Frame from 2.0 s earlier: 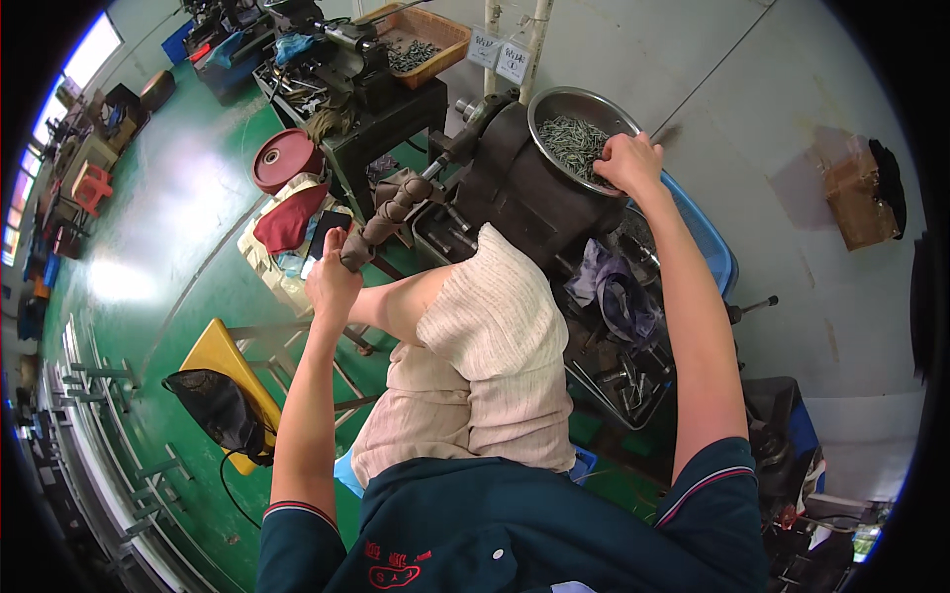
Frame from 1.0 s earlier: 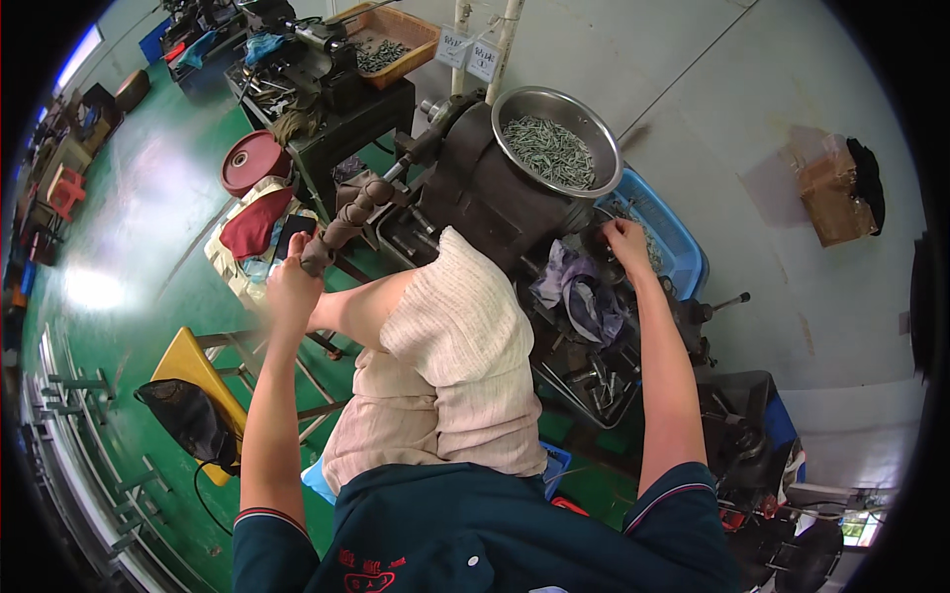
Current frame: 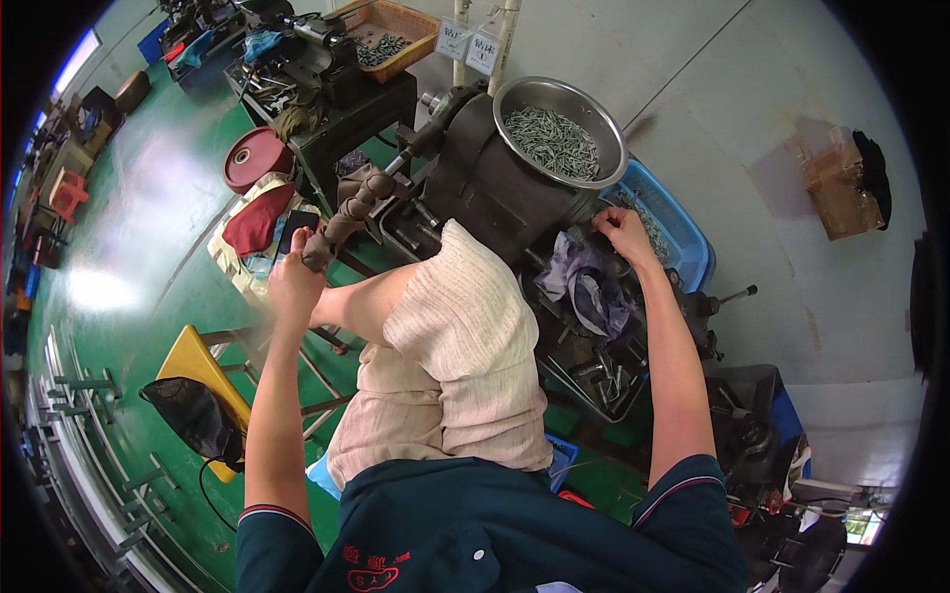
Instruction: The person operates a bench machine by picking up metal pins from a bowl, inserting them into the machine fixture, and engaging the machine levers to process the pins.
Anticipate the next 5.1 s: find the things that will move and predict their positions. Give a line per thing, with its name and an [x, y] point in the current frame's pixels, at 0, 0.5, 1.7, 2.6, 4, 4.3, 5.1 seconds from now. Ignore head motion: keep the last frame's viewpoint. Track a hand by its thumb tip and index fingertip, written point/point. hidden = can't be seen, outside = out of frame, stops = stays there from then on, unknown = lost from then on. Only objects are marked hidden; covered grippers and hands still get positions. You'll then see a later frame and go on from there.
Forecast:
cloth-wrapped machine lever: [353, 212] [348, 208] hidden [327, 186] [357, 214] stops
metal lever with black grip: [738, 296] [738, 296] [718, 347] [730, 270] stops
small metal pin: hidden hidden hidden hidden hidden [569, 138] [600, 222]
right hand: [600, 224]/[598, 228] [600, 223]/[600, 224] [724, 365]/[725, 388] [665, 234]/[669, 232] [572, 157]/[573, 154] [578, 138]/[583, 140] [605, 225]/[605, 226]

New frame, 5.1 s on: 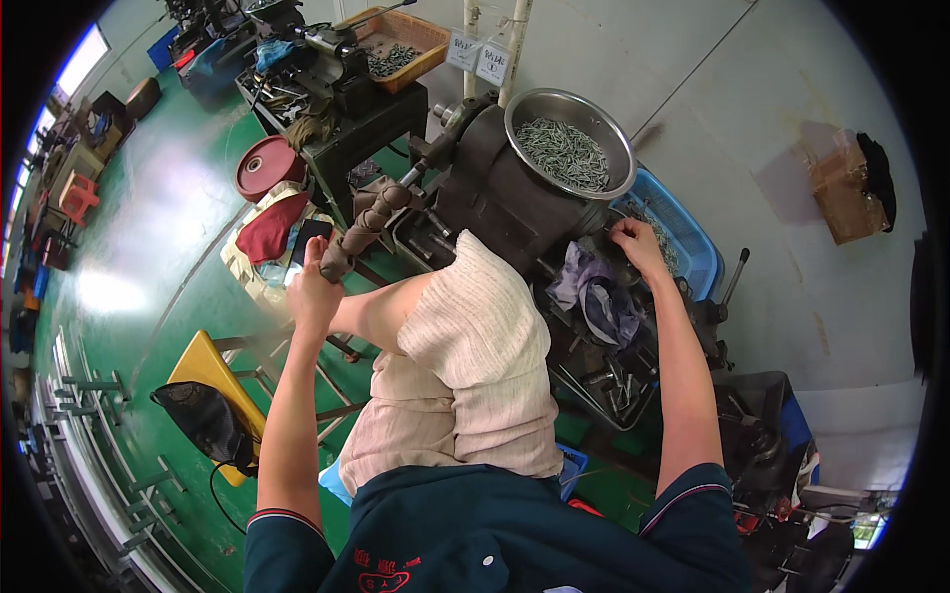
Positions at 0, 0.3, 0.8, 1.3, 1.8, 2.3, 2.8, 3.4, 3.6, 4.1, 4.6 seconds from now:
cloth-wrapped machine lever: [367, 227] [367, 226] [368, 224] [343, 194] [341, 196] [342, 198] [340, 195] [351, 212] [368, 224] stops
metal lever with black grip: [736, 274] [736, 274] [736, 274] [736, 274] [732, 349] [726, 353] [736, 340] [737, 276] stops
left hand: [328, 278]/[317, 239] [328, 278]/[317, 239] [330, 271]/[317, 243] [312, 238]/[292, 229] [311, 239]/[290, 233] [310, 238]/[290, 232] [309, 238]/[290, 232] [318, 252]/[304, 250] [330, 272]/[316, 246] [331, 271]/[319, 240] [332, 271]/[318, 238]
right hand: [614, 234]/[614, 235] [610, 236]/[609, 235] [609, 234]/[610, 234] [673, 232]/[679, 239] [740, 364]/[744, 378] [733, 372]/[732, 397] [742, 350]/[754, 354] [610, 233]/[611, 231] [610, 231]/[610, 229] [608, 157]/[616, 153] [589, 157]/[590, 156]

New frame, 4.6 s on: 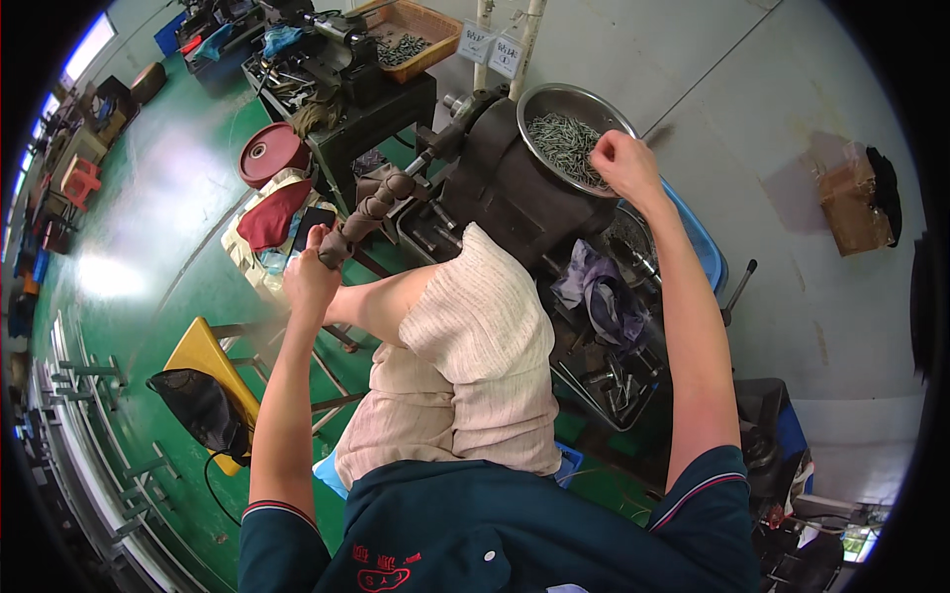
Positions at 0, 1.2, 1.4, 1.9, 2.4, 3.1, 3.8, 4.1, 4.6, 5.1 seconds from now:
cloth-wrapped machine lever: [370, 213] [369, 213] [371, 209] [345, 183] [342, 184] [345, 184] [342, 186] [359, 204] [370, 211] [371, 213]
metal lever with black grip: [742, 283] [742, 283] [742, 283] [742, 283] [735, 357] [727, 356] [741, 281] stops
small metal pin: [591, 156] [611, 229] [611, 228] hidden hidden hidden hidden [610, 227] hidden hidden
left hand: [333, 260]/[320, 227] [335, 261]/[319, 230] [333, 255]/[317, 237] [310, 228]/[289, 220] [309, 227]/[289, 221] [311, 227]/[291, 219] [309, 228]/[289, 225] [322, 249]/[310, 245] [331, 263]/[320, 228] [335, 259]/[322, 229]
right hand: [599, 154]/[600, 154] [613, 233]/[616, 232] [613, 230]/[615, 232] [686, 233]/[691, 240] [739, 372]/[741, 386] [730, 379]/[730, 400] [647, 231]/[649, 229] [616, 230]/[616, 228] [669, 203]/[676, 202] [596, 171]/[600, 165]

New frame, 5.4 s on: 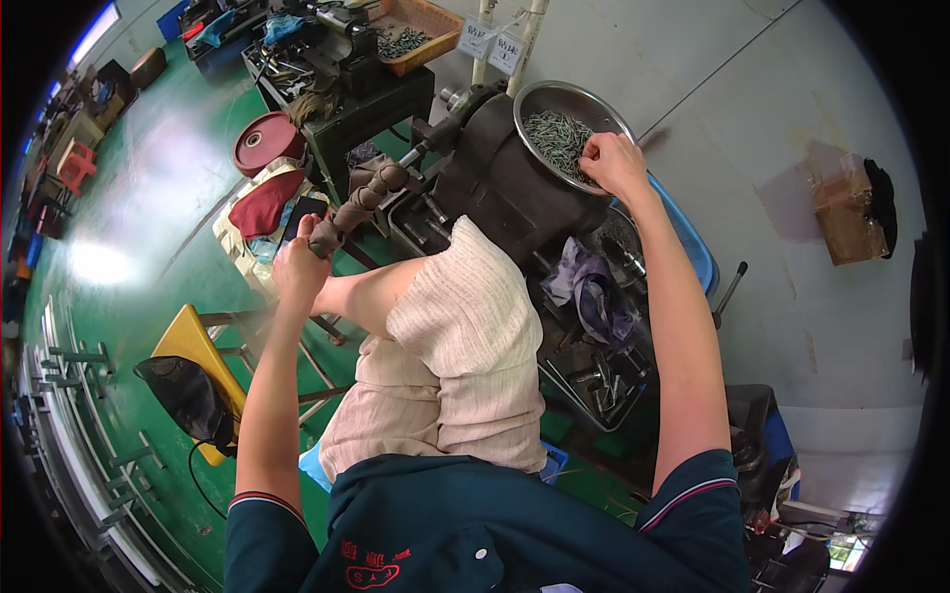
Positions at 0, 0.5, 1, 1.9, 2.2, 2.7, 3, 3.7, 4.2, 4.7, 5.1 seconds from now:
small metal pin: [580, 160] [657, 176] [608, 228] hidden hidden hidden hidden hidden hidden hidden hidden
left hand: [324, 248]/[312, 217] [325, 251]/[316, 220] [326, 250]/[313, 217] [302, 243]/[295, 237] stops
right hand: [588, 162]/[590, 159] [657, 178]/[654, 177] [611, 233]/[612, 227] [727, 295]/[737, 291] [703, 376]/[715, 366] [634, 295]/[646, 276] [626, 303]/[636, 283] [625, 339]/[627, 336] [621, 374]/[623, 372] [619, 382]/[621, 381] [633, 293]/[633, 288]

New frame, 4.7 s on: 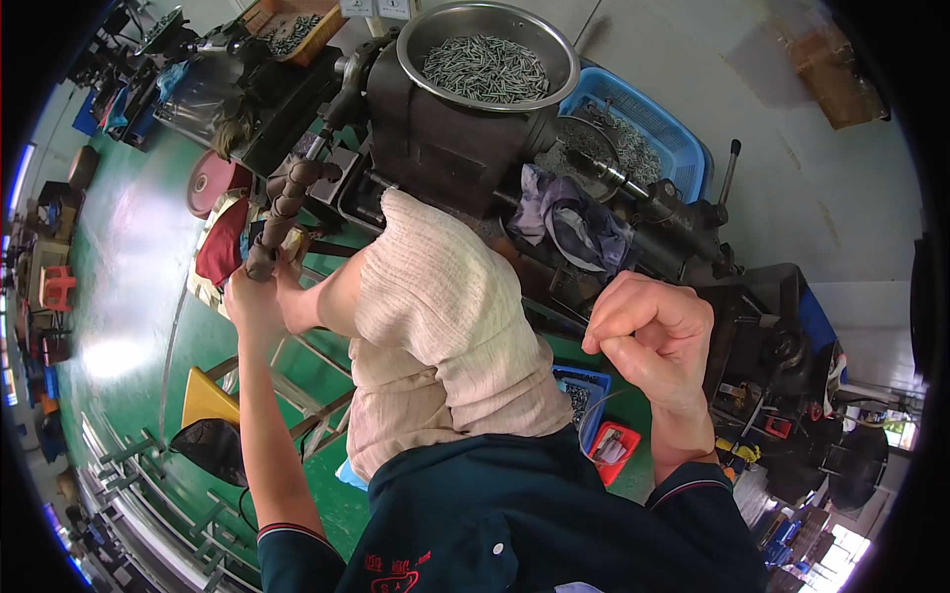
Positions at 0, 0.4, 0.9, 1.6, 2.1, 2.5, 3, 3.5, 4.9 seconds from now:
cloth-wrapped machine lever: [285, 206] [286, 207] [286, 205] [285, 207] [285, 207] [285, 207] [284, 207] [284, 207] [262, 192]
right hand: [609, 340]/[609, 341] [609, 213]/[609, 206] [579, 144]/[582, 136] [571, 147]/[576, 140] [571, 146]/[576, 141] [569, 145]/[576, 141] [568, 145]/[576, 142] [568, 146]/[575, 143] [633, 114]/[644, 128]

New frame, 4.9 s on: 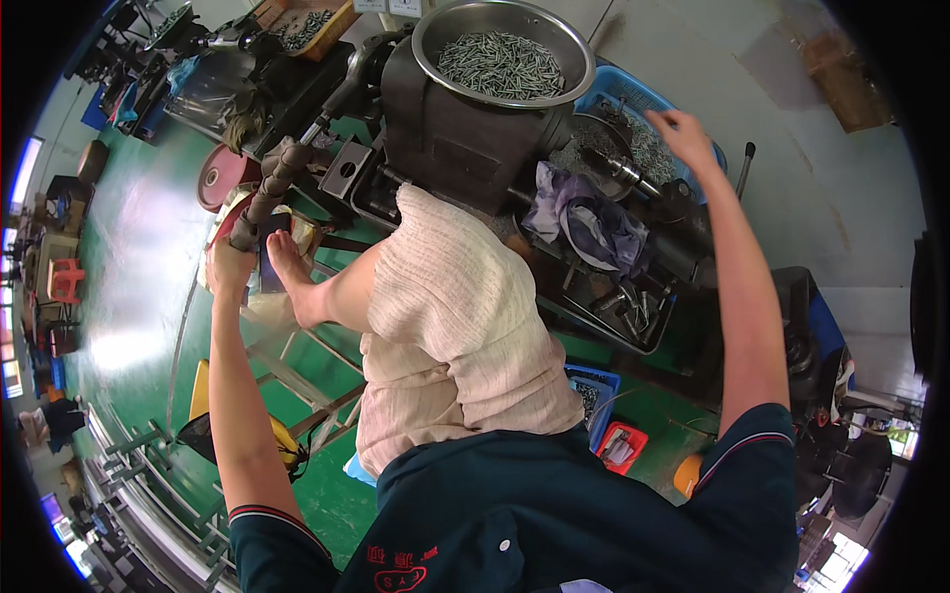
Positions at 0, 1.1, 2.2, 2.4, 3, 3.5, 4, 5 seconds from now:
cloth-wrapped machine lever: [275, 185] [278, 184] [275, 186] [277, 184] [312, 203] stops
metal lever with black grip: [745, 168] [747, 260] [756, 234] [739, 167] stops
small metal pin: hidden hidden hidden hidden hidden hidden [522, 60] [618, 340]
left hand: [248, 245]/[237, 243] [247, 248]/[239, 244] [251, 247]/[239, 243] [250, 244]/[242, 241] [296, 268]/[283, 268] [291, 266]/[278, 266] [290, 266]/[278, 268] [328, 265]/[288, 236]
right hand: [648, 114]/[660, 128] [756, 282]/[759, 310] [764, 229]/[777, 235] [655, 150]/[659, 147] [582, 141]/[582, 139] [588, 46]/[590, 46] [529, 59]/[530, 55] [625, 337]/[636, 338]

